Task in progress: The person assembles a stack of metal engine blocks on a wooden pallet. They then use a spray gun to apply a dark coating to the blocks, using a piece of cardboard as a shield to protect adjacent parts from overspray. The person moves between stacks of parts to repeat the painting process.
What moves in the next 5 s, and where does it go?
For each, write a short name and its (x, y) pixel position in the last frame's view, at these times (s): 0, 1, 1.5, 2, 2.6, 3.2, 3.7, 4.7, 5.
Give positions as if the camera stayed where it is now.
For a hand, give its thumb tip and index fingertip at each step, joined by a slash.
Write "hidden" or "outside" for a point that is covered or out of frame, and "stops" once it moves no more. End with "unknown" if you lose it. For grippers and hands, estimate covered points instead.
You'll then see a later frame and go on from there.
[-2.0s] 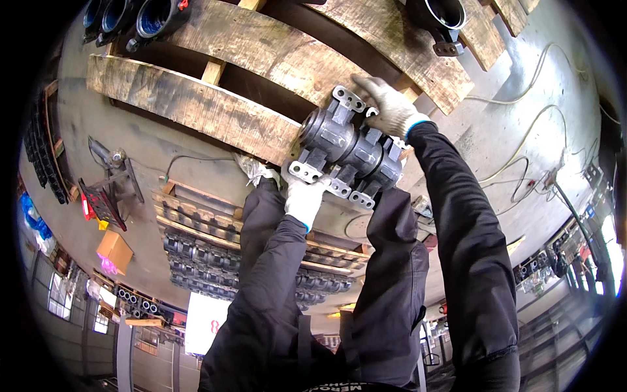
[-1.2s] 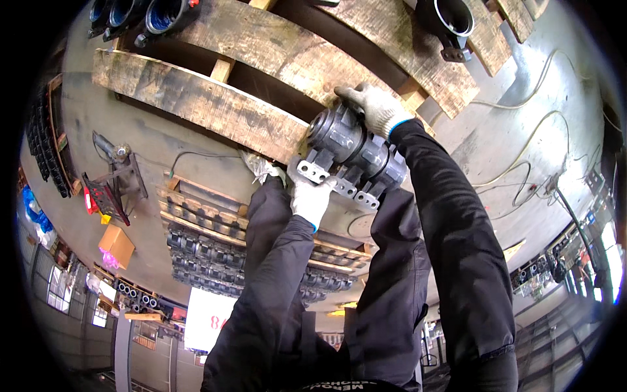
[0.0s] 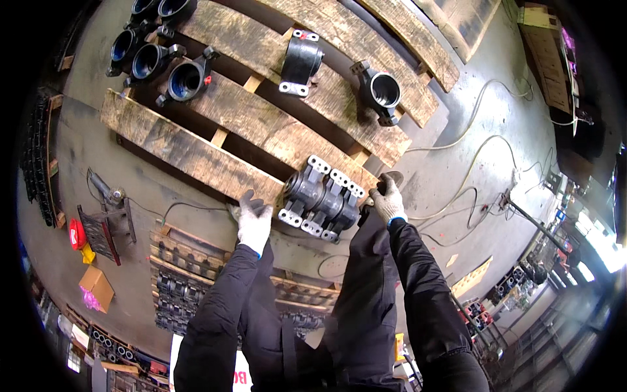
black cast metal housing with two flanges: (380, 92) (370, 113) (276, 167) (274, 174) (279, 176) (280, 179) (266, 177) stops
black cast metal housing with two flanges: (302, 62) (302, 62) (302, 62) (302, 62) (302, 62) (302, 62) (302, 62) (315, 77) (311, 71)
left hand: (269, 208)/(252, 192) (364, 137)/(356, 138) (267, 194)/(254, 189) (269, 200)/(256, 196) (272, 202)/(263, 197) (284, 213)/(255, 201) (265, 203)/(237, 193) (271, 103)/(299, 104) (291, 93)/(297, 91)
right hand: (373, 189)/(385, 174) (379, 80)/(382, 75) (294, 144)/(292, 134) (292, 149)/(294, 138) (295, 153)/(300, 142) (307, 149)/(289, 140) (364, 168)/(361, 139) (307, 38)/(319, 48) (300, 45)/(307, 53)

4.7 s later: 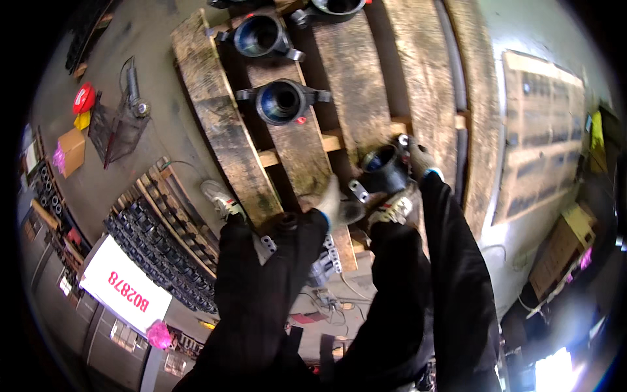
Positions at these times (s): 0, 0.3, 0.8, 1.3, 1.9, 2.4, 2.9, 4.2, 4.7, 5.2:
black cast metal housing with two flanges: (383, 171) (384, 171) (317, 186) (282, 207) (289, 212) (289, 212) (284, 220) stops
black cast metal housing with two flanges: (282, 102) (282, 102) (282, 102) (282, 102) (282, 102) (282, 102) (282, 102) (274, 189) (277, 191) (280, 191)
left hand: (335, 174)/(354, 192) (355, 179)/(363, 185) (292, 205)/(289, 196) (261, 224)/(257, 207) (273, 238)/(268, 213) (273, 240)/(267, 213) (245, 137)/(245, 137) (255, 205)/(249, 188) (261, 208)/(248, 188) (261, 217)/(250, 189)
right hand: (407, 136)/(407, 146) (396, 133)/(395, 140) (346, 180)/(344, 165) (311, 193)/(314, 181) (319, 200)/(320, 190) (331, 203)/(322, 190) (359, 96)/(349, 101) (313, 183)/(312, 164) (315, 176)/(316, 163) (322, 180)/(315, 164)

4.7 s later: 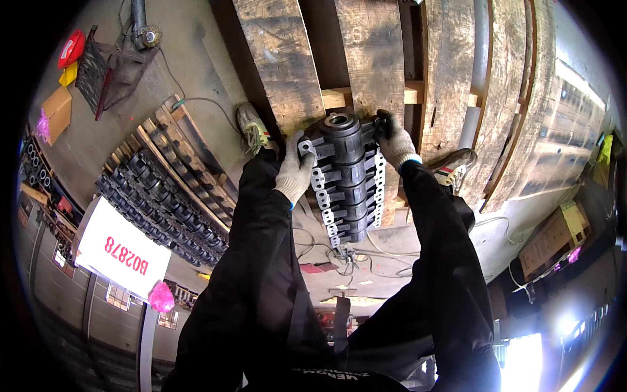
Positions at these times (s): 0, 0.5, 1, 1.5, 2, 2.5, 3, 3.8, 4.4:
black cast metal housing with two flanges: outside outside outside outside outside outside outside (332, 107) (339, 111)
left hand: (314, 156)/(298, 130) (315, 167)/(302, 132) (318, 159)/(301, 133) (321, 170)/(302, 138) (298, 103)/(278, 89) (339, 0)/(349, 9) outside (296, 111)/(288, 106) (303, 129)/(293, 123)
right hand: (380, 126)/(382, 113) (388, 132)/(382, 114) (380, 122)/(386, 116) (384, 128)/(391, 111) (489, 115)/(499, 101) (405, 0)/outside outside (382, 94)/(373, 80) (383, 98)/(374, 86)

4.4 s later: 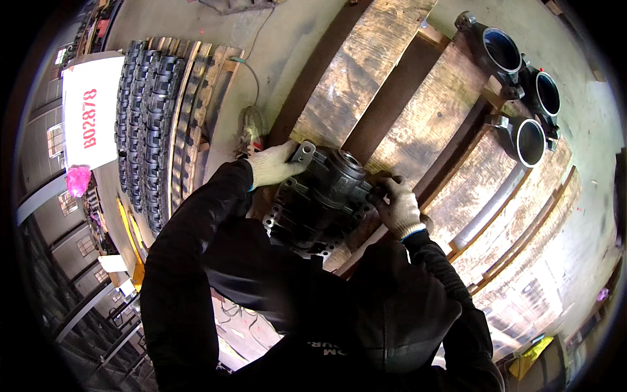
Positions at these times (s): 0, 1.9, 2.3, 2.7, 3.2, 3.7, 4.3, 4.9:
left hand: (299, 167)/(295, 156) (295, 174)/(297, 167) (291, 183)/(293, 172) (286, 184)/(283, 174) (302, 171)/(304, 157) (291, 181)/(296, 164) (315, 147)/(309, 130) (496, 112)/(493, 125)
right hand: (378, 197)/(379, 182) (380, 197)/(375, 182) (376, 200)/(371, 177) (376, 203)/(372, 181) (370, 203)/(368, 178) (378, 205)/(369, 179) (400, 184)/(409, 165) (542, 143)/(538, 131)

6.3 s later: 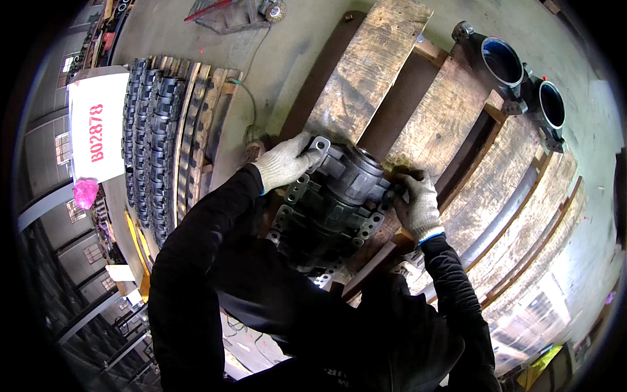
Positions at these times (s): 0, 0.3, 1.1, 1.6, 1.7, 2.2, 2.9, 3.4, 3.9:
black cast metal housing with two flanges: (496, 64) (496, 64) (496, 64) (496, 64) (499, 65) (469, 83) (453, 99) (376, 132) (375, 145)
left hand: (319, 153)/(315, 150) (316, 154)/(313, 153) (306, 178)/(315, 157) (382, 83)/(379, 85) (426, 100)/(423, 103) (433, 106)/(450, 125) (409, 94)/(410, 94) (334, 112)/(341, 95) (334, 127)/(337, 114)
right hand: (401, 192)/(400, 173) (397, 190)/(392, 174) (389, 201)/(387, 177) (507, 110)/(521, 104) (508, 108)/(515, 106) (457, 129)/(465, 122) (494, 99)/(494, 102) (406, 171)/(423, 141) (418, 168)/(424, 150)

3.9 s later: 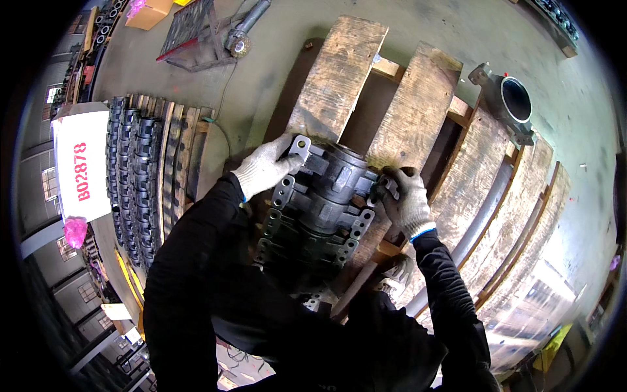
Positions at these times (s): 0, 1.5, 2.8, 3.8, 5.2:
black cast metal housing with two flanges: (507, 101) (507, 101) (454, 200) (371, 123) (358, 140)
left hand: (299, 161)/(302, 147) (290, 183)/(296, 153) (437, 212)/(434, 220) (341, 89)/(341, 96) (316, 133)/(310, 135)
right hand: (386, 188)/(390, 170) (462, 161)/(494, 147) (512, 190)/(530, 180) (411, 133)/(410, 129) (386, 165)/(394, 136)

